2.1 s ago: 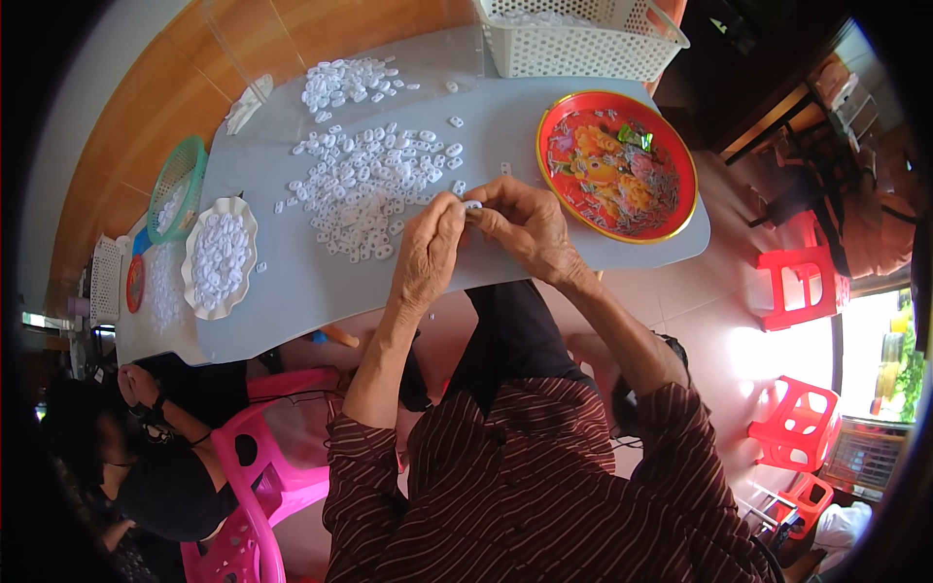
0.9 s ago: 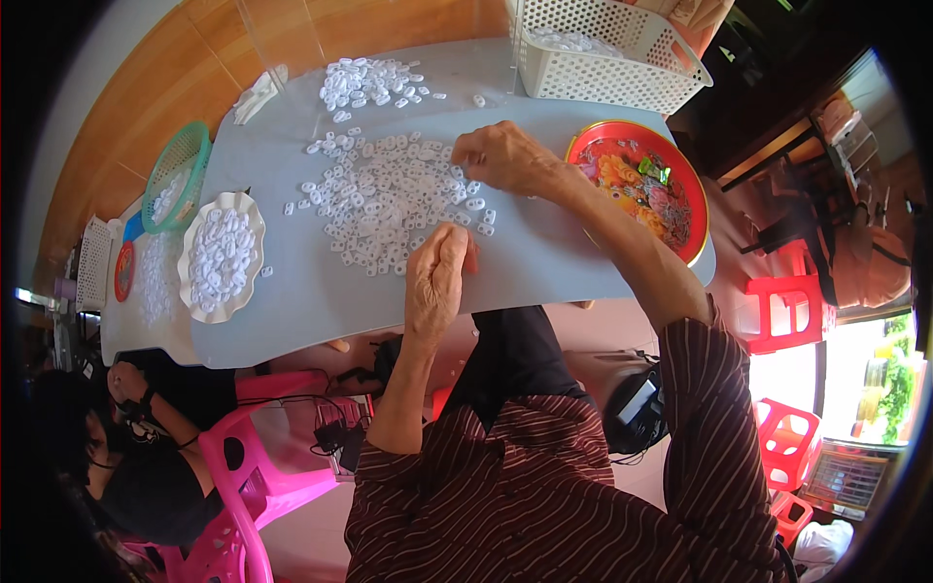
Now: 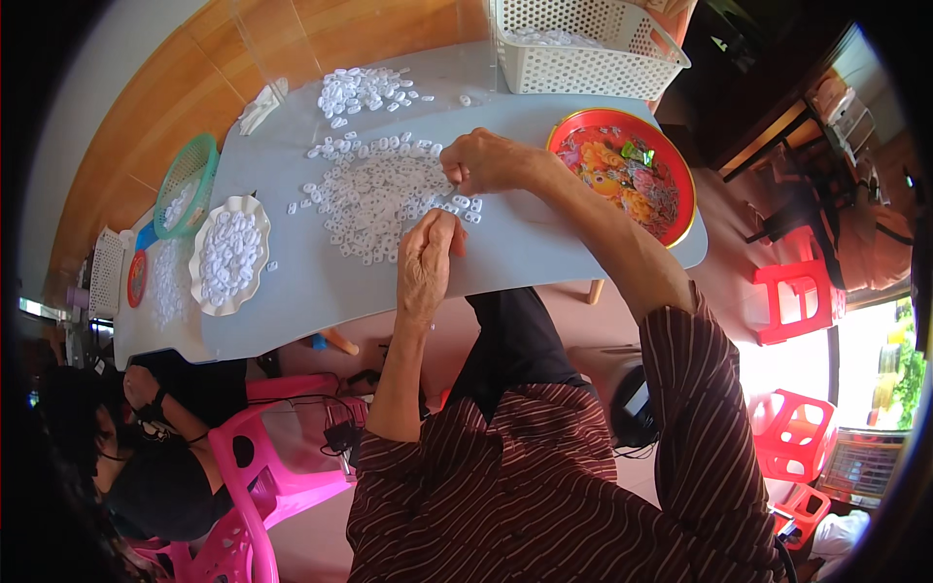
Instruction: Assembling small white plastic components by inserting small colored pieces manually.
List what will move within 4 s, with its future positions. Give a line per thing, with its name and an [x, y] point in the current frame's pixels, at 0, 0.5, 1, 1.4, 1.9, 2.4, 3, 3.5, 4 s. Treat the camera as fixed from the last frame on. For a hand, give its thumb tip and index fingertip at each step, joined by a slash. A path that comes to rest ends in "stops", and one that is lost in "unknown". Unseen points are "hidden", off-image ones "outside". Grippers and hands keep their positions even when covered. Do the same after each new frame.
small white two-hole plastic plate: hidden [458, 203] [458, 222] [470, 228] stops
left hand: [446, 212]/[454, 243] [461, 209]/[463, 210] [460, 224]/[465, 232] [466, 232]/[470, 239] stops
right hand: [468, 187]/[461, 181] [469, 190]/[464, 198] [476, 211]/[475, 207] [605, 164]/[603, 163] [608, 176]/[609, 170] [609, 163]/[610, 164] [602, 177]/[611, 172] [617, 175]/[616, 171] [609, 184]/[611, 175]

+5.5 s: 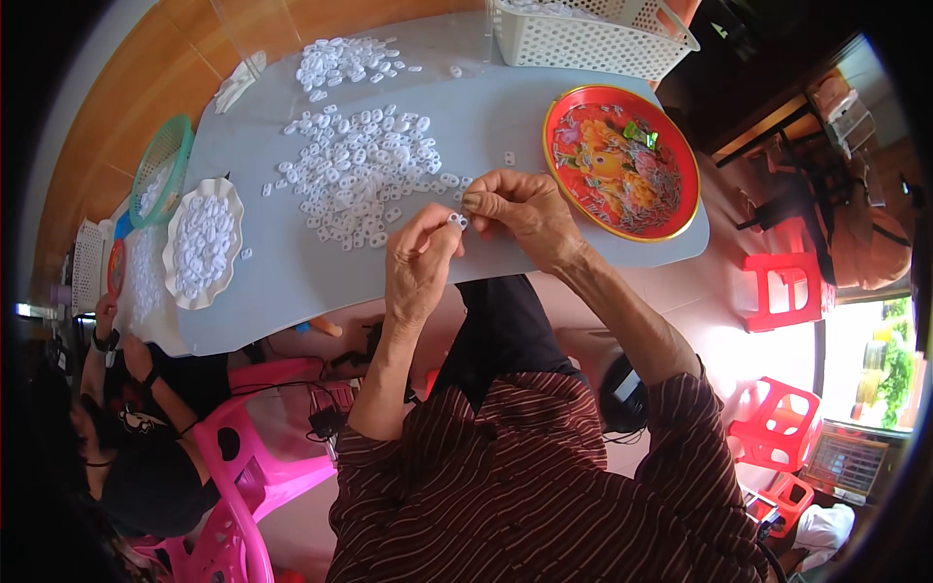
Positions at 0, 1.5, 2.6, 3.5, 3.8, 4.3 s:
small white two-hole plastic plate: [458, 220] [461, 224] [465, 222] [476, 207] stops
left hand: [453, 224]/[457, 233] [457, 223]/[456, 239] [465, 227]/[464, 235] [434, 187]/[447, 169] [444, 189]/[439, 181] [460, 196]/[464, 199]
right hand: [470, 197]/[467, 203] [471, 212]/[476, 196] [476, 214]/[480, 217] stops

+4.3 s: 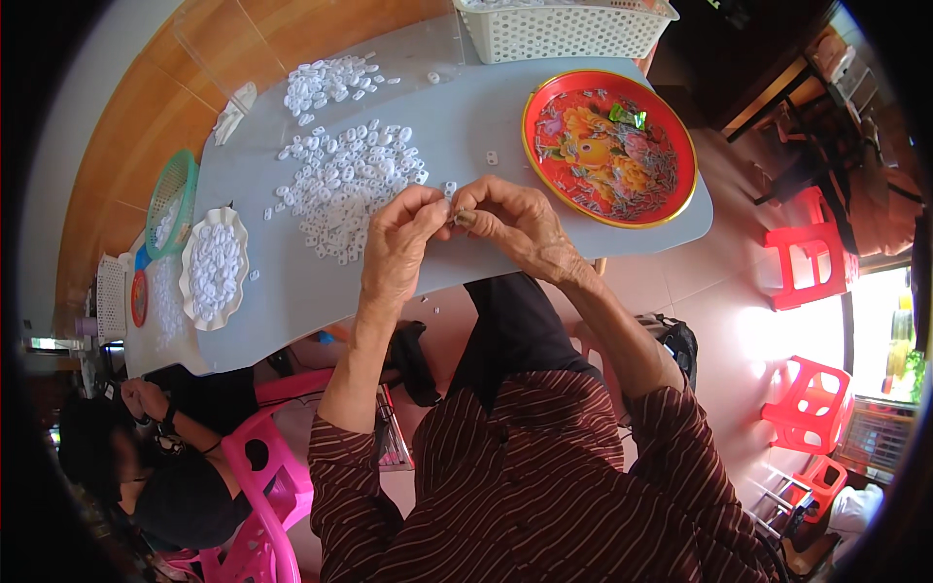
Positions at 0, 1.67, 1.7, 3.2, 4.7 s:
small white two-hole plastic plate: [453, 217] [468, 200] [468, 200] [470, 220] hidden
white oval plastic cover: hidden [464, 199] [464, 198] [468, 219] [387, 69]
left hand: [443, 202]/[449, 204] [452, 197]/[453, 207] [451, 198]/[453, 208] [450, 208]/[448, 229] [440, 225]/[445, 230]
right hand: [464, 220]/[464, 217] [478, 207]/[471, 188] [477, 207]/[471, 188] [469, 230]/[475, 217] [382, 74]/[383, 62]

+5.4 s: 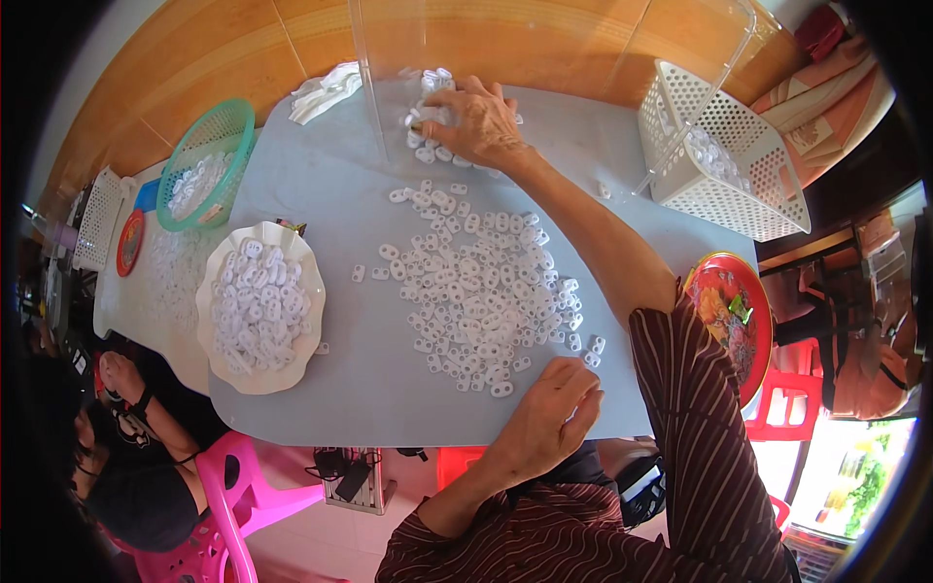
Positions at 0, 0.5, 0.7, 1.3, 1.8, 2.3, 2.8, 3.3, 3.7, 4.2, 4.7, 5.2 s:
handful of white oval plastic covers: [458, 120] [501, 180] [527, 215] [566, 232] stops
small white two-hole plastic plate: hidden hidden hidden hidden hidden hidden [582, 336] [582, 352] [596, 367] [589, 360] stops
left hand: [597, 397]/[593, 393] [593, 392]/[590, 389] [595, 387]/[590, 384] [586, 377]/[584, 374] [577, 364]/[573, 366] [576, 359]/[570, 364] [584, 354]/[579, 349] [585, 362]/[584, 353] [584, 359]/[597, 377] [588, 365]/[593, 357] [587, 364]/[582, 369] [583, 371]/[577, 370]
right hand: [432, 129]/[439, 105] [497, 186]/[495, 177] [517, 216]/[517, 207] [557, 243]/[550, 235] [602, 300]/[594, 296] [587, 315]/[582, 307] [600, 341]/[593, 327] [597, 356]/[589, 347] [609, 374]/[606, 364] [610, 368]/[604, 361] [677, 316]/[675, 313] [701, 322]/[695, 315]

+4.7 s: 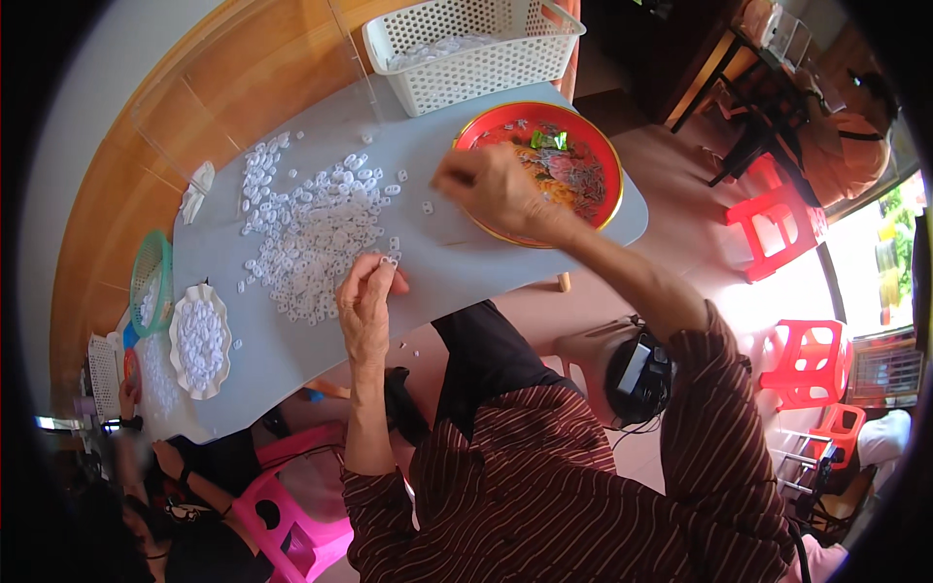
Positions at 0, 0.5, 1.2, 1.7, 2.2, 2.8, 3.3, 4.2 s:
right hand: [447, 183]/[448, 182] [507, 174]/[499, 173] [512, 165]/[503, 168] [506, 165]/[509, 168] [475, 191]/[472, 185] [395, 249]/[391, 244] [395, 250]/[391, 238] [400, 261]/[402, 261]

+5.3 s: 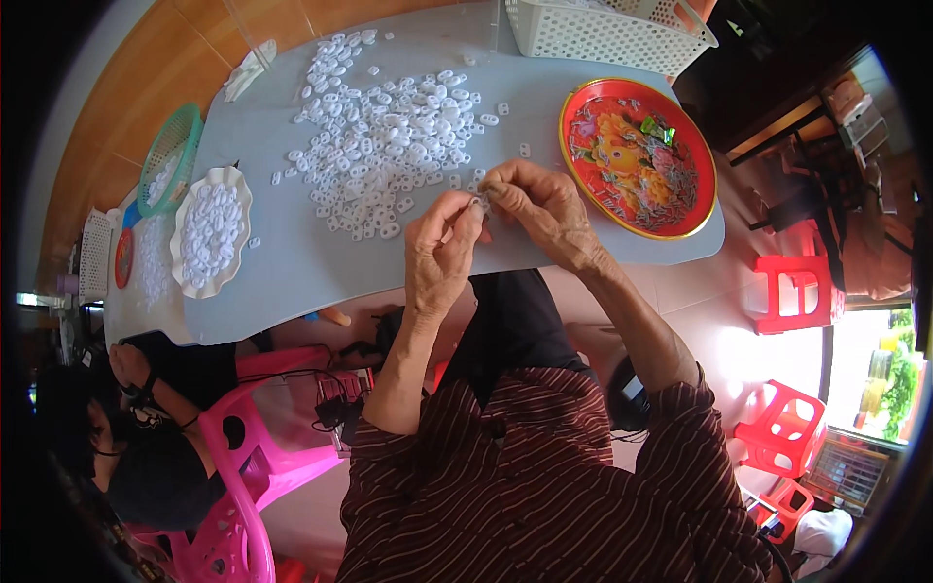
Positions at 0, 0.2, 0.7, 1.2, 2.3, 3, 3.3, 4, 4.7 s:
white oval plastic cover: hidden hidden hidden hidden [419, 145] [475, 183] [488, 189] [484, 196] [489, 203]
left hand: [475, 208]/[477, 210] [478, 211]/[480, 214] [472, 201]/[475, 201] [420, 182]/[421, 175] [413, 153]/[412, 145] [469, 179]/[473, 184] [479, 183]/[473, 192] [472, 181]/[466, 197] [472, 191]/[465, 205]
right hand: [492, 189]/[489, 195] [490, 197]/[486, 200] [490, 192]/[490, 197] [502, 193]/[496, 193] [491, 202]/[486, 194] [490, 205]/[489, 175] [491, 205]/[488, 176] [479, 220]/[486, 185] [482, 219]/[498, 204]

